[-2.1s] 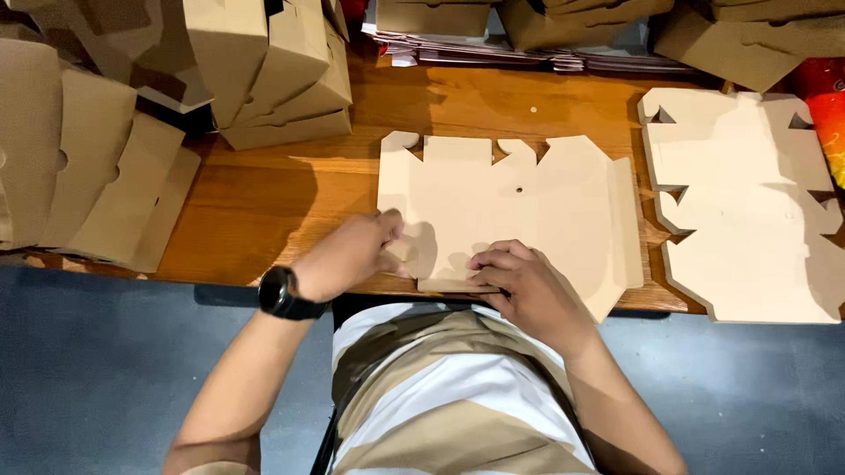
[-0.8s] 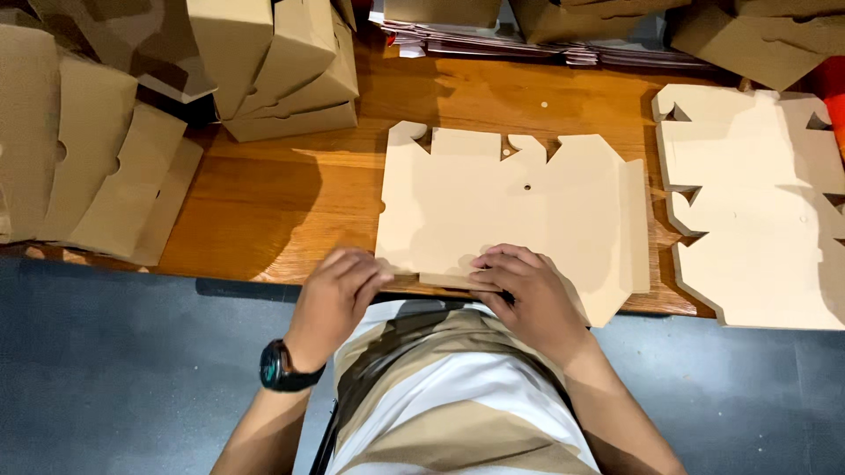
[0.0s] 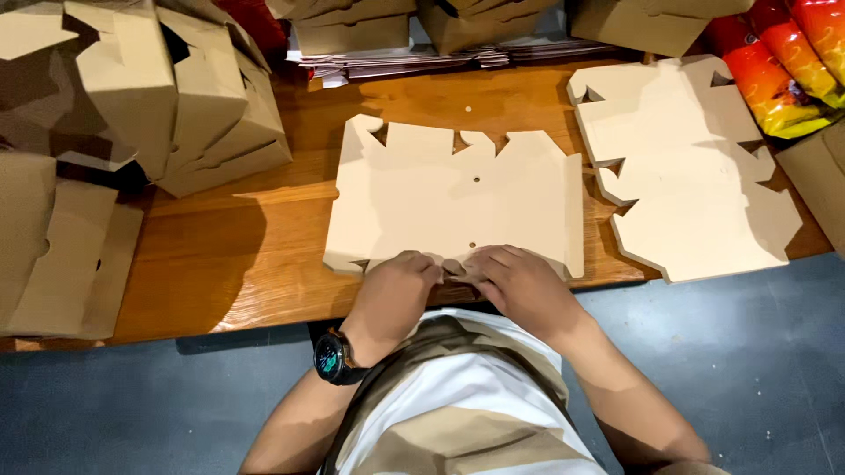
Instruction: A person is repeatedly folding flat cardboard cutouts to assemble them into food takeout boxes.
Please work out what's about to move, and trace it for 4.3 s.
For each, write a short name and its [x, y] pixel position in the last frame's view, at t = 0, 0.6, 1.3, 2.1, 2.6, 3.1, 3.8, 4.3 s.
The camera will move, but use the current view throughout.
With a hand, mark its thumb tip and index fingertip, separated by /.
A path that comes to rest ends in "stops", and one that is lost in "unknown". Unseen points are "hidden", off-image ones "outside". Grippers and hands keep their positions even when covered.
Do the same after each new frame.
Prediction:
brown cardboard box cutout: [458, 205] [442, 204] [444, 204] [444, 225] [440, 225] [428, 225] [466, 223] [455, 215]
left hand: [431, 284]/[438, 274] [459, 265]/[435, 281] [452, 261]/[438, 270] [463, 294]/[469, 278] [501, 286]/[481, 279] [495, 273]/[490, 230] [380, 258]/[398, 256] [459, 346]/[451, 279]
right hand: [475, 284]/[471, 267] [470, 259]/[491, 250] [476, 253]/[491, 241] [543, 304]/[524, 291] [524, 283]/[540, 271] [522, 269]/[544, 254] [569, 243]/[570, 232] [535, 289]/[532, 280]

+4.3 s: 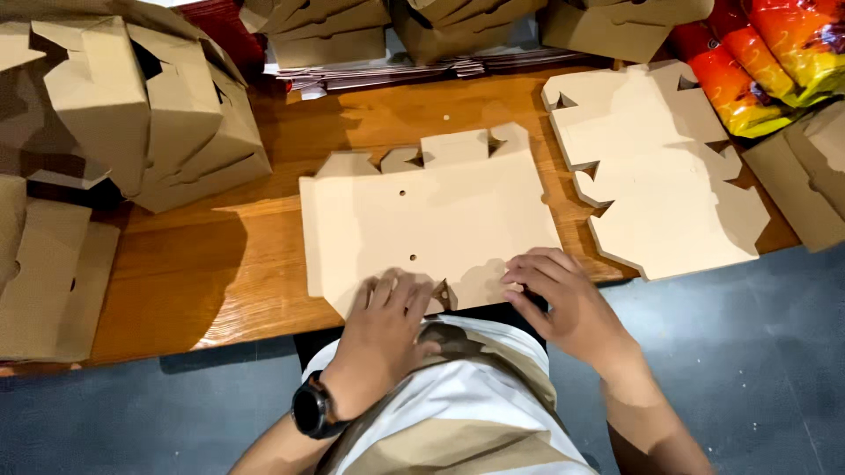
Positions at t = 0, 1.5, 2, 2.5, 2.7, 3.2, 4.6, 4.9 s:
brown cardboard box cutout: [429, 222] [397, 220] [408, 212] [412, 210] [412, 212] [408, 222] [414, 241] [416, 237]
left hand: [439, 352]/[429, 285] [511, 261]/[489, 219] [491, 266]/[496, 227] [469, 323]/[482, 264] [451, 314]/[455, 262] [439, 286]/[441, 281] [412, 309]/[406, 300] [406, 295]/[401, 298]
right hand: [508, 292]/[505, 283] [515, 250]/[529, 237] [522, 292]/[531, 287] [520, 265]/[530, 272] [515, 262]/[514, 264] [475, 311]/[486, 274] [459, 304]/[446, 288] [463, 299]/[452, 297]

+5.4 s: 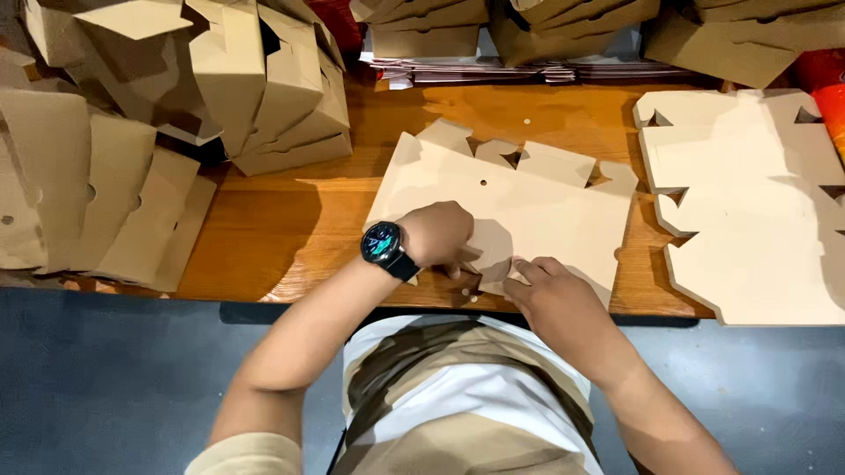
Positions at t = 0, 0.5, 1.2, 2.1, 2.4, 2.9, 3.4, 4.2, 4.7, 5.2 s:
brown cardboard box cutout: [503, 222] [490, 220] [496, 229] [494, 226] [493, 228] [493, 228] [493, 231] [493, 228] [491, 225] [477, 216]
left hand: [459, 275]/[452, 249] [458, 306]/[456, 269] [423, 308]/[420, 297] [418, 293]/[411, 256] [405, 290]/[414, 250] [448, 292]/[425, 241] [398, 294]/[410, 260] [430, 279]/[420, 251] [400, 241]/[410, 236] [501, 315]/[494, 284]
right hand: [515, 296]/[507, 292] [480, 289]/[485, 259] [492, 302]/[483, 293] [490, 308]/[471, 294] [489, 308]/[471, 294] [475, 320]/[471, 294] [476, 320]/[470, 295] [475, 319]/[470, 294] [605, 299]/[594, 274] [604, 285]/[605, 268]

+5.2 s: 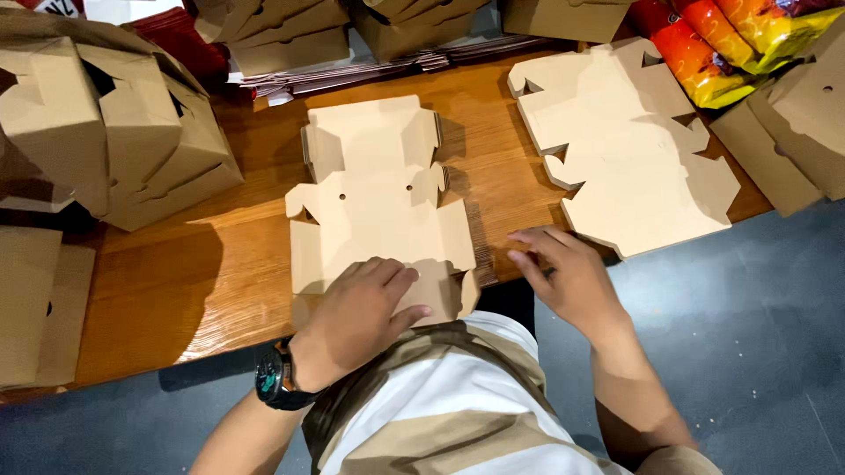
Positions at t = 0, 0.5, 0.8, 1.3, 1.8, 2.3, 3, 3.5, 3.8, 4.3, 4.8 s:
brown cardboard box cutout: [379, 218] [376, 216] [374, 218] [372, 216] [374, 216] [369, 196] [313, 223] [407, 179] [461, 202] [438, 207] [402, 197]
brown cardboard box cutout: hidden hidden hidden hidden hidden [428, 205] [628, 157] [627, 149] stops
left hand: [425, 308]/[414, 279] [455, 246]/[443, 252] [462, 241]/[440, 255] [453, 237]/[435, 252] [432, 237]/[427, 253] [381, 234]/[385, 256] [261, 267]/[271, 292] [418, 231]/[412, 246] [504, 234]/[495, 249] [499, 248]/[495, 250] [387, 223]/[394, 228]
right hand: [511, 254]/[509, 238] [458, 251]/[458, 240] [463, 246]/[457, 229] [459, 262]/[450, 237] [461, 254]/[449, 239] [467, 222]/[469, 219] [714, 145]/[710, 142] outside [527, 263]/[529, 217] [500, 255]/[507, 218] [492, 240]/[484, 247]

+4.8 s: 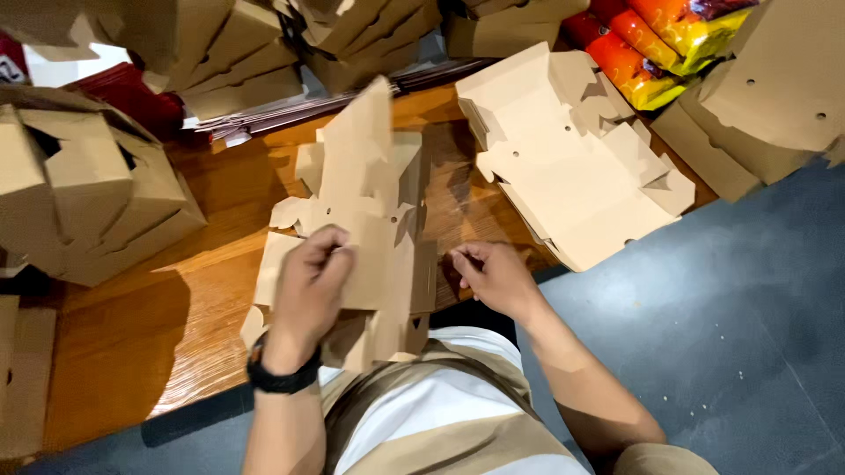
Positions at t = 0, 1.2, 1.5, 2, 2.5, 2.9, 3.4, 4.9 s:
brown cardboard box cutout: [359, 224] [328, 223] [364, 218] [352, 219] [329, 233] [331, 229] [313, 221] [343, 232]
brown cardboard box cutout: [396, 251] [571, 157] stops
left hand: [346, 251]/[354, 255] [331, 243]/[332, 258] [403, 237]/[399, 254] [400, 244]/[407, 250] [398, 252]/[403, 267] [416, 261]/[422, 269] [403, 265]/[408, 247] [426, 264]/[421, 244]
right hand: [455, 256]/[449, 263] [636, 138]/[655, 149] [681, 105]/[675, 111] [449, 304]/[464, 313] [443, 250]/[439, 251] [436, 255]/[434, 258] [426, 255]/[423, 260] [432, 269]/[436, 271]

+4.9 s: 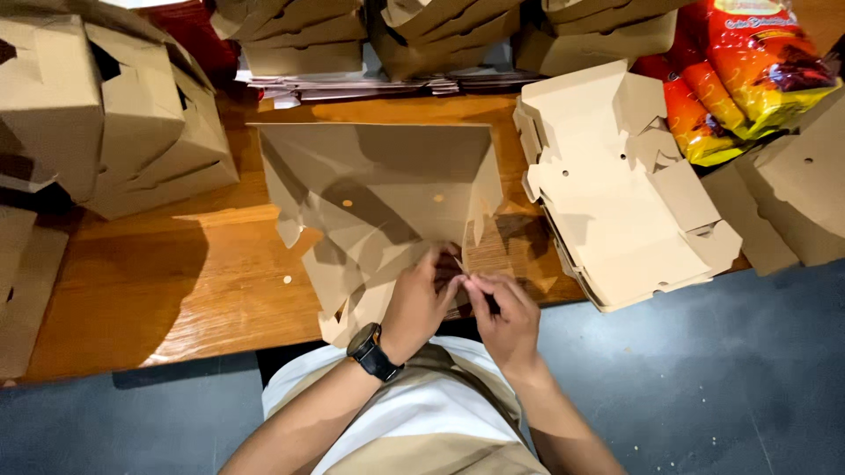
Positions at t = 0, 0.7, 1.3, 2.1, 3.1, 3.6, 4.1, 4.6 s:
brown cardboard box cutout: [385, 224] [384, 241] [338, 249] [374, 285] stops
left hand: [462, 274]/[460, 253] [427, 377]/[433, 338] [392, 309]/[391, 314] [430, 239]/[445, 248] [435, 248]/[438, 255] [434, 245]/[448, 236] [442, 239]/[456, 231] [444, 243]/[450, 243]
right hand: [467, 281]/[470, 283] [486, 263]/[487, 238] [438, 301]/[465, 305] [476, 246]/[475, 267] [464, 229]/[458, 252] [457, 228]/[460, 251] [457, 228]/[466, 246] [456, 230]/[464, 253]

